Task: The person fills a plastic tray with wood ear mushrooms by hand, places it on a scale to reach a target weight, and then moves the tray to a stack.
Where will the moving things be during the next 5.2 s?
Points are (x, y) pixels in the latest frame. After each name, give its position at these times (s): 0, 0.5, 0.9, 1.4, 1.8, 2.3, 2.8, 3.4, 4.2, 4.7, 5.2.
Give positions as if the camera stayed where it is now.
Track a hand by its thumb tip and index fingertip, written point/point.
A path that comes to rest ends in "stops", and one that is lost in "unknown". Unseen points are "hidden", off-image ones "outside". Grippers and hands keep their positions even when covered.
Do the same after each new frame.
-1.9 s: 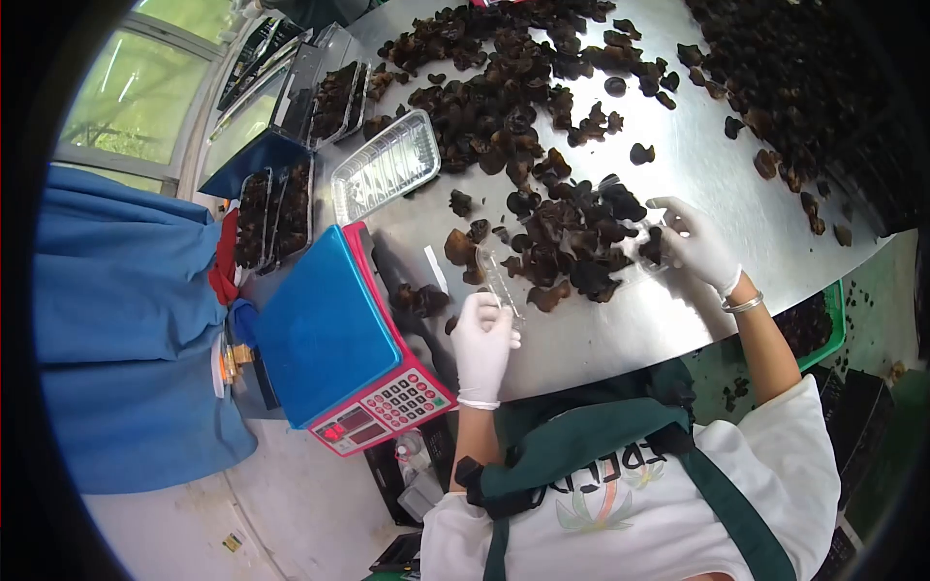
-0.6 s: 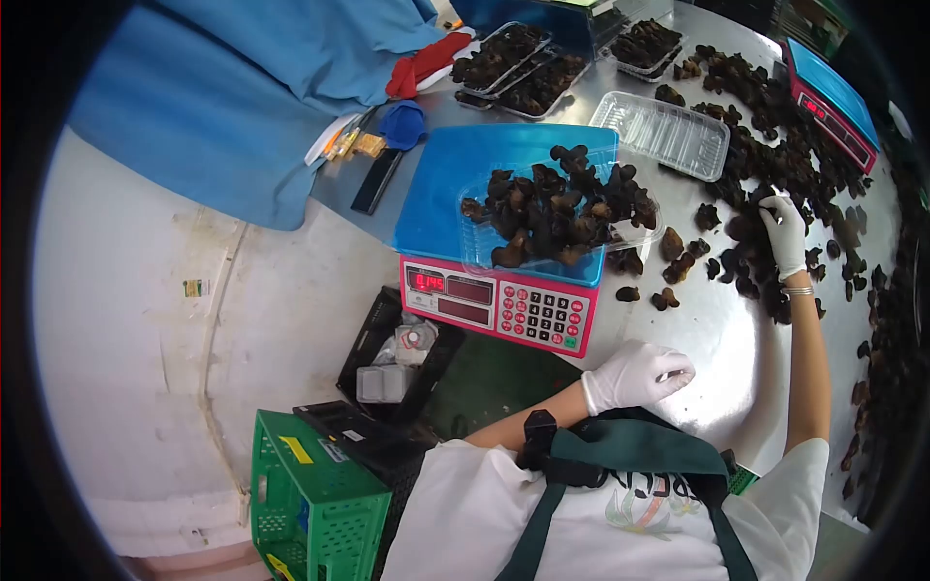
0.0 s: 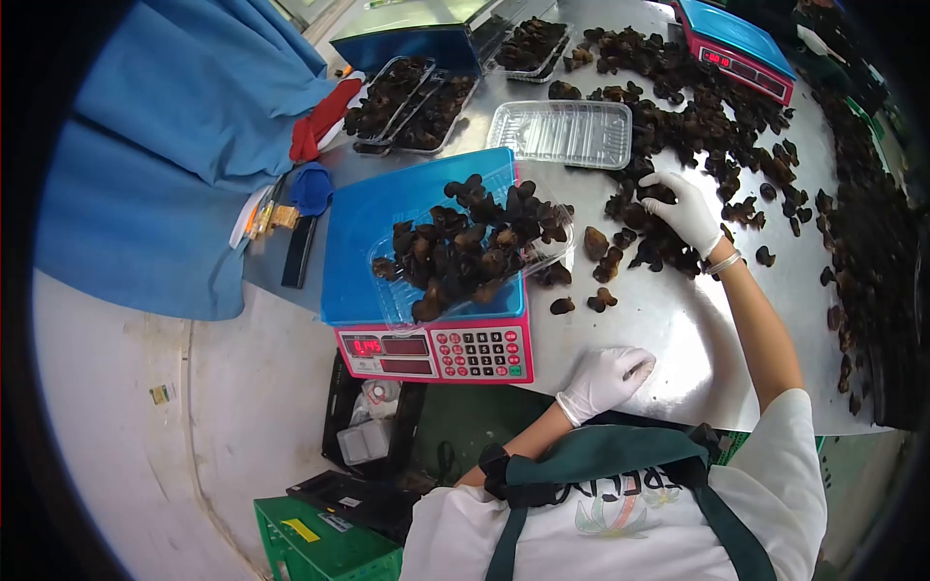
clear plastic tray: (561, 134) (561, 134) (561, 134) (560, 130) (557, 133) (696, 119) (683, 371) stops
handful of wood ear mushrooms: (657, 198) (481, 224) hidden hidden hidden hidden hidden hidden hidden hidden hidden
handful of wood ear mushrooms: hidden hidden hidden hidden hidden (680, 249) (680, 249) (678, 236) (672, 368) stops
small bunch of wood ear mushrooms: hidden hidden hidden hidden hidden hidden hidden hidden hidden (710, 282) (643, 197)
left hand: (650, 365)/(646, 364) (645, 364)/(646, 358) (647, 363)/(645, 361) (646, 362)/(645, 359) (647, 359)/(647, 356) (634, 357)/(637, 343) (635, 277)/(628, 216) (671, 253)/(682, 215) (650, 359)/(661, 316) (669, 241)/(672, 219) (612, 215)/(616, 193)
right hand: (649, 202)/(646, 184) (484, 250)/(447, 220) (644, 243)/(632, 231) (592, 168)/(592, 163) (591, 157)/(593, 156) (763, 183)/(768, 180) (757, 360)/(766, 334) (692, 259)/(692, 225) (713, 339)/(712, 310) (707, 282)/(705, 271) (651, 205)/(643, 196)

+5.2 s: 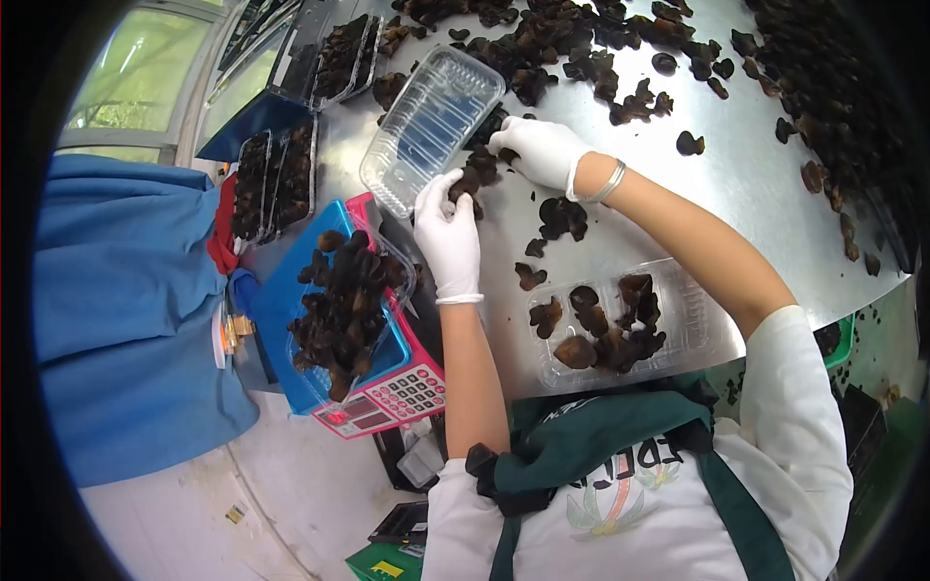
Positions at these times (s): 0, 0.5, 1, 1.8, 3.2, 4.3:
small bunch of wood ear mushrooms: (507, 151) (664, 311) (684, 309) (684, 309) hidden hidden
brown wood ear mushroom piece: (469, 217) (469, 217) (469, 217) (516, 292) (513, 360) (599, 380)
left hand: (468, 200)/(460, 175) (589, 362)/(610, 334) (492, 256)/(485, 233) (517, 307)/(512, 284) (499, 351)/(501, 343) (567, 382)/(579, 356)
right hand: (516, 157)/(503, 152) (666, 326)/(646, 307) (591, 216)/(567, 209) (625, 201)/(609, 168) (411, 273)/(411, 257) (603, 385)/(596, 362)

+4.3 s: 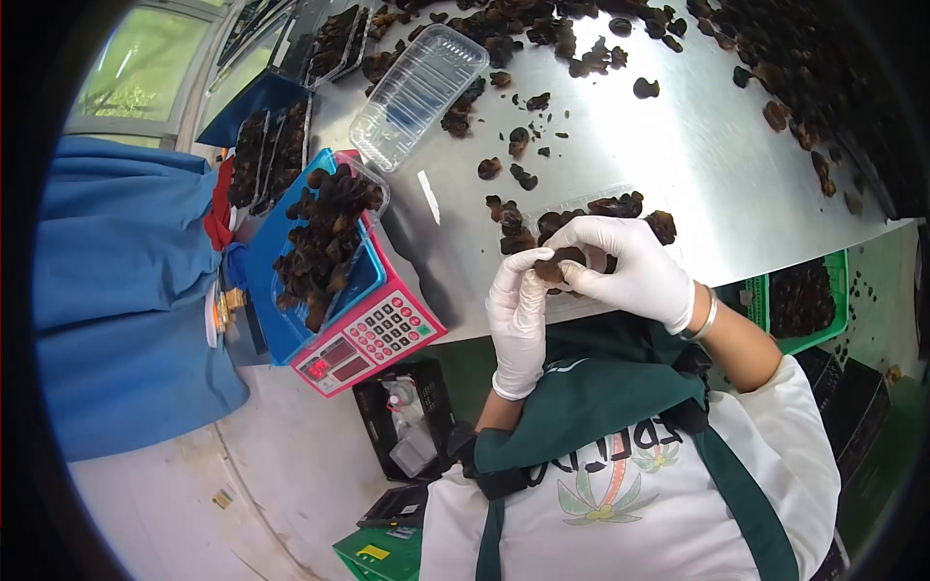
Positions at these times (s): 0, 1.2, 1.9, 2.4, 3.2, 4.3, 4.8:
dark wood ear mushroom piece: hidden hidden (535, 233) (737, 323) (749, 329) hidden hidden
left hand: (531, 274)/(542, 252) (532, 233)/(534, 207) (568, 215)/(566, 200) (726, 324)/(743, 304) (735, 325)/(738, 295) (701, 272)/(760, 311) (747, 375)/(770, 335)
right hand: (566, 271)/(557, 251) (813, 313)/(807, 319) (731, 320)/(723, 318) (739, 339)/(738, 297) (739, 347)/(754, 304) (852, 322)/(857, 306) (786, 308)/(749, 294)

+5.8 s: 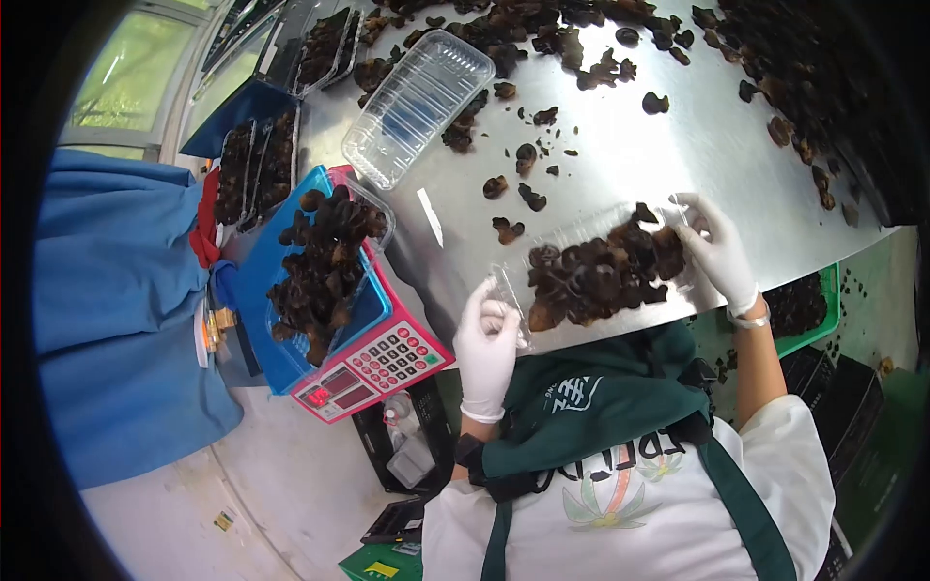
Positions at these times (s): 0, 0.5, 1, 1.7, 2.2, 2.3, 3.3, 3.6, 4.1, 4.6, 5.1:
clear plastic tray: (593, 273) (598, 299) (599, 290) (605, 283) (609, 284) (609, 283) (563, 169) stops
empty clear plastic tray: (417, 109) (417, 109) (417, 109) (426, 92) outside stops
small bunch of wood ear mushrooms: (507, 229) (501, 221) (517, 163) hidden hidden hidden hidden hidden hidden hidden hidden
handful of wood ear mushrooms: hidden hidden hidden hidden (530, 1) (526, 5) (516, 187) (518, 184) hidden hidden hidden
left hand: (514, 313)/(494, 282) (490, 280)/(477, 259) (499, 298)/(490, 277) (497, 285)/(496, 269) (510, 265)/(503, 260) (510, 262)/(505, 261) (472, 183)/(480, 186) (468, 186)/(471, 177) (463, 184)/(472, 176) (504, 329)/(513, 323) (292, 347)/(300, 359)
right hand: (678, 229)/(672, 204) (519, 239)/(504, 231) (515, 181)/(506, 176) (481, 40)/(493, 51) outside/(574, 18) outside (529, 201)/(504, 162) (594, 131)/(582, 119) (521, 172)/(509, 140) (589, 123)/(586, 132) (370, 212)/(358, 191)

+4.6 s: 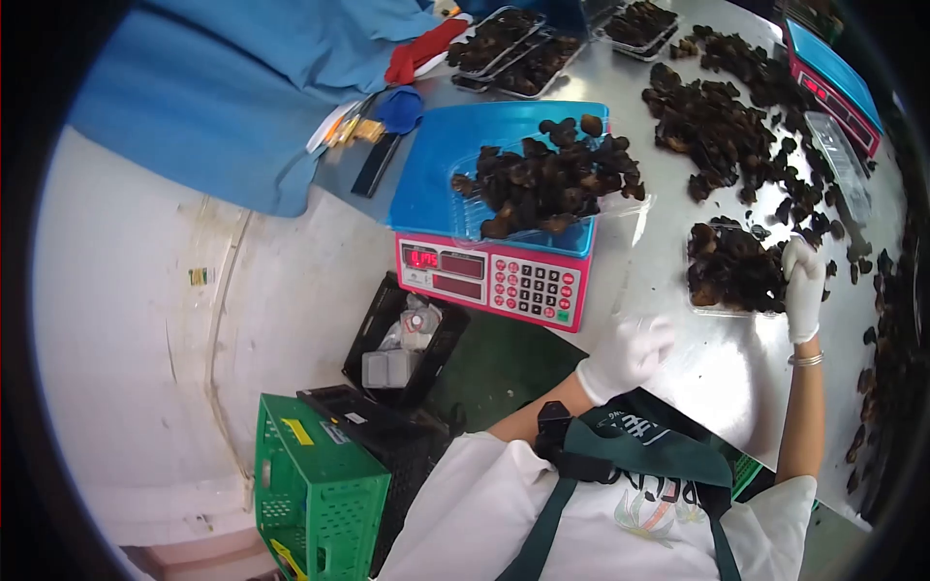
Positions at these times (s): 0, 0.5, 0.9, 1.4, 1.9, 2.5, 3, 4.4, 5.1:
clear plastic tray of mushrooms: (552, 183) (551, 180) (584, 165) (653, 144) (682, 165) (736, 122) (754, 196) (629, 20) (625, 18)
left hand: (650, 345)/(660, 347) (459, 203)/(453, 219) (470, 202)/(482, 173) (529, 203)/(536, 156) (560, 219)/(573, 182) (621, 152)/(632, 120) (642, 221)/(652, 178) (589, 22)/(591, 33) (694, 272)/(689, 260)
right hand: (791, 266)/(787, 270) (648, 180)/(636, 156) (711, 150)/(686, 129) (701, 225)/(717, 201) (753, 272)/(762, 262) (864, 219)/(861, 175) (840, 226)/(809, 204) (798, 414)/(789, 410) (809, 303)/(808, 288)

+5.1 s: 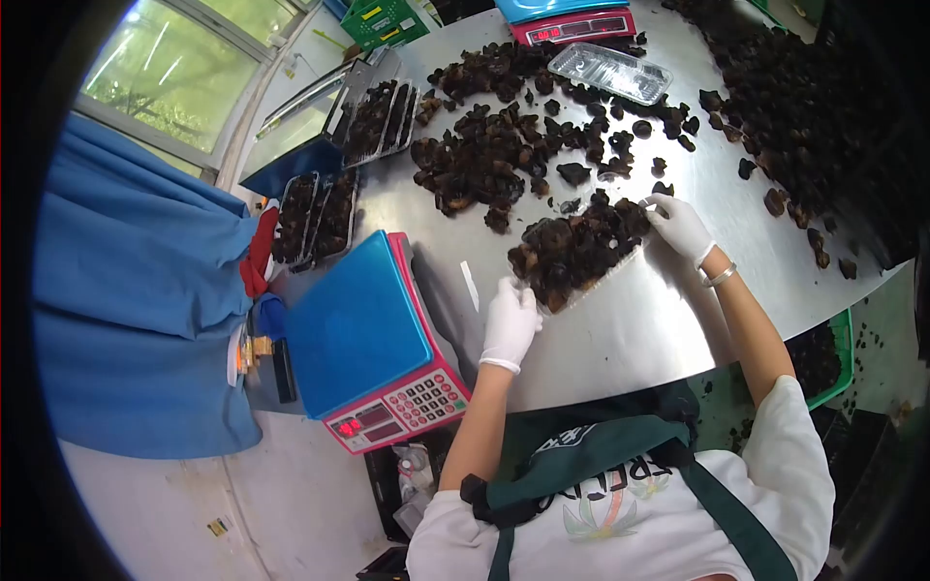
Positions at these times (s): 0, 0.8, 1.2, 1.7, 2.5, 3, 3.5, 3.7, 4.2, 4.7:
clear plastic tray: (581, 253) (394, 346) (399, 346) (399, 346) (399, 346) (399, 346) (401, 345) (407, 347) (380, 336) (349, 140)
small wood ear mushroom piece: (574, 173) (574, 173) (574, 173) (562, 215) (517, 217) hidden hidden hidden hidden hidden
left hand: (530, 293)/(523, 285) (342, 428)/(339, 415) (320, 477)/(321, 465) (333, 441)/(338, 431) (331, 450)/(333, 438) (314, 456)/(325, 443) (353, 407)/(365, 387) (373, 420)/(380, 387) (364, 416)/(362, 379) (321, 181)/(335, 173)
right hand: (653, 216)/(644, 204) (462, 281)/(448, 260) (535, 303)/(525, 303) (549, 253)/(540, 244) (472, 248)/(448, 249) (612, 271)/(614, 280) (611, 270)/(609, 267) stops

